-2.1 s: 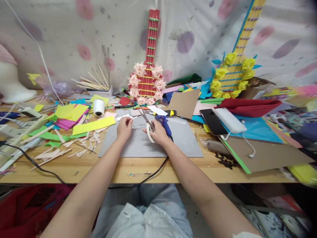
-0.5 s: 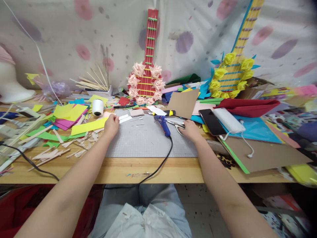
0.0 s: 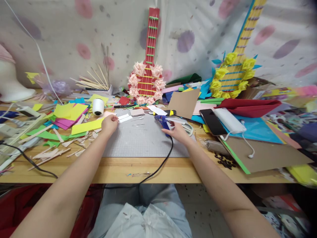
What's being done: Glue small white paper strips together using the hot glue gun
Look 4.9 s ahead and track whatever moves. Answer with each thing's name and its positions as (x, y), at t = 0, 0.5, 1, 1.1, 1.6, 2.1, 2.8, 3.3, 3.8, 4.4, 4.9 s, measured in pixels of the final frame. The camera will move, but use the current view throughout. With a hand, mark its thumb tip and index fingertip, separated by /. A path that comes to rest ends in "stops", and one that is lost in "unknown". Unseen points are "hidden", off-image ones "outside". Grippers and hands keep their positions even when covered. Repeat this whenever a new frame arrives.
blue hot glue gun: (162, 122) (163, 118) (164, 117) (164, 117) (164, 117) (165, 117) (165, 118) (165, 118) (165, 117) (164, 118) (155, 122)
small white paper strip: (123, 117) (123, 117) (123, 117) (126, 116) (127, 115) (127, 114) (144, 123) (152, 128) stops
thin white paper sliver: (117, 118) (116, 113) hidden hidden hidden hidden hidden hidden hidden (138, 125) (138, 126)
left hand: (118, 122)/(118, 120) (116, 114)/(116, 115) (124, 116)/(122, 118) (126, 118)/(125, 117) (130, 118)/(131, 116) (124, 112)/(122, 109) (141, 119)/(139, 117) (142, 129)/(139, 129) (142, 127)/(142, 128) (135, 125)/(136, 125) (134, 125)/(134, 125)
right hand: (162, 130)/(166, 123) (163, 124)/(162, 120) (164, 124)/(165, 122) (164, 124)/(165, 122) (164, 125)/(165, 122) (166, 128)/(168, 121) (145, 121)/(146, 117) (153, 128)/(153, 123) (166, 127)/(173, 130) (164, 123)/(165, 120) (153, 127)/(154, 129)

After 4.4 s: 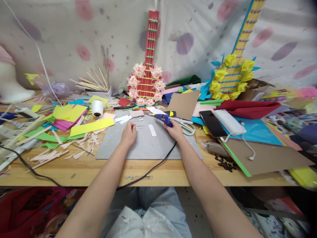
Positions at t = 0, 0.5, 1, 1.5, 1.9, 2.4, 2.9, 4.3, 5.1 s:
blue hot glue gun: (164, 119) (155, 124) (154, 124) (154, 123) (154, 124) (153, 124) (153, 125) (166, 120) (167, 120)
thin white paper sliver: (138, 126) (138, 127) (138, 127) (139, 126) (138, 126) (139, 127) (138, 126) (133, 124) (131, 124)
right hand: (164, 124)/(165, 122) (153, 128)/(154, 130) (152, 128)/(153, 127) (153, 128)/(154, 128) (152, 128)/(154, 129) (152, 129)/(153, 129) (152, 129)/(153, 129) (164, 123)/(167, 123) (154, 130)/(154, 123)

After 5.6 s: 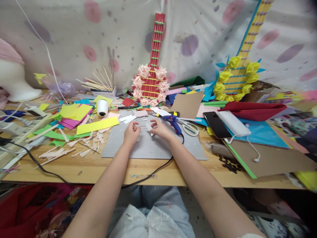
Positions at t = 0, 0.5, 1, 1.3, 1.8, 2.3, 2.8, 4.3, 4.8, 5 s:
right hand: (151, 132)/(150, 122) (144, 129)/(144, 129) (147, 128)/(148, 129) stops

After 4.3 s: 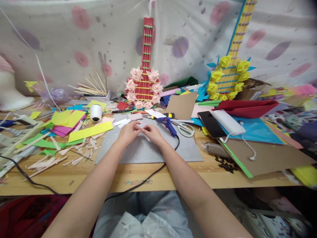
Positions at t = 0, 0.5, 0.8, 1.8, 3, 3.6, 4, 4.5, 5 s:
small white paper strip: (145, 135) (144, 136) (144, 136) (143, 135) (137, 124) (138, 125) (138, 125) (143, 126) (146, 125)
left hand: (140, 130)/(141, 123) (140, 131)/(139, 122) (140, 131)/(139, 122) (139, 130)/(142, 118) (136, 126)/(130, 126) (132, 128)/(127, 126) (134, 129)/(127, 126) (136, 130)/(127, 128) (140, 128)/(130, 127)

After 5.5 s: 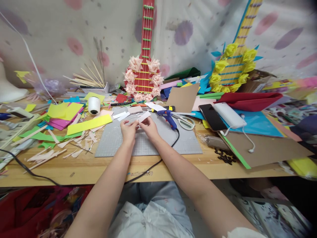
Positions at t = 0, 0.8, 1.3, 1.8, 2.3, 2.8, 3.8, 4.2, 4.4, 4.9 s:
left hand: (139, 120)/(129, 121) (139, 122)/(130, 120) (139, 122)/(128, 121) (138, 122)/(126, 122) (137, 122)/(126, 123) (139, 122)/(127, 123) (138, 122)/(128, 123) (139, 121)/(131, 119) (140, 122)/(132, 116) (142, 124)/(133, 116)
right hand: (139, 122)/(140, 120) (139, 124)/(143, 121) (139, 123)/(141, 121) (141, 119)/(141, 119) (139, 123)/(141, 120) (142, 119)/(143, 120) (138, 124)/(141, 120) (139, 123)/(142, 120) (143, 119)/(144, 120) (145, 118)/(145, 120)

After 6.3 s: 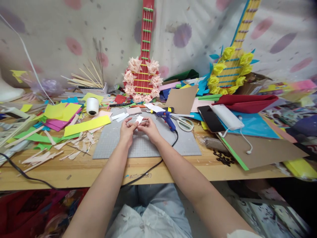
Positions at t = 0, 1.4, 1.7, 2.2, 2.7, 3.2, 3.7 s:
right hand: (138, 127)/(142, 120) (145, 119)/(150, 116) (144, 119)/(148, 117) (140, 124)/(145, 117) (140, 124)/(146, 118) (143, 121)/(147, 117) (142, 121)/(146, 117)

